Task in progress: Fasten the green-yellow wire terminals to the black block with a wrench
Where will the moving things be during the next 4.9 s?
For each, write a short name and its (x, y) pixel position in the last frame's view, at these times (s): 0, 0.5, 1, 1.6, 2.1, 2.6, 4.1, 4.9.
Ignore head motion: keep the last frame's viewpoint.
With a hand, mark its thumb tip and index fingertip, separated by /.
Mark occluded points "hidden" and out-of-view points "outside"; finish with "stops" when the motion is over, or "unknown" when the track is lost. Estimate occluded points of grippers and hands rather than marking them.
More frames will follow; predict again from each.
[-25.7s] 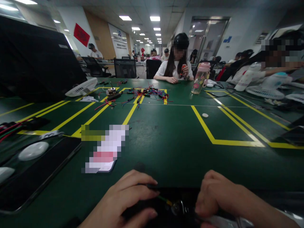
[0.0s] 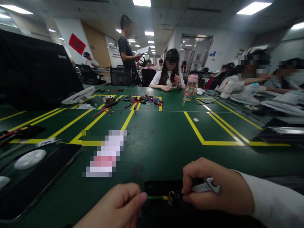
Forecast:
silver open-ended wrench: (194, 190) (209, 196) (199, 200) (199, 204) (199, 189) (192, 188) (193, 195) (193, 192)
left hand: (150, 192)/(142, 214) (151, 191)/(143, 212) (152, 193)/(144, 212) (154, 193)/(143, 211) (153, 193)/(142, 210) (151, 193)/(143, 211) (152, 193)/(144, 205) (148, 197)/(147, 207)
right hand: (190, 203)/(189, 196) (200, 201)/(199, 197) (195, 207)/(194, 203) (198, 212)/(193, 207) (195, 203)/(192, 195) (185, 192)/(186, 195) (184, 200)/(184, 203) (186, 197)/(188, 201)

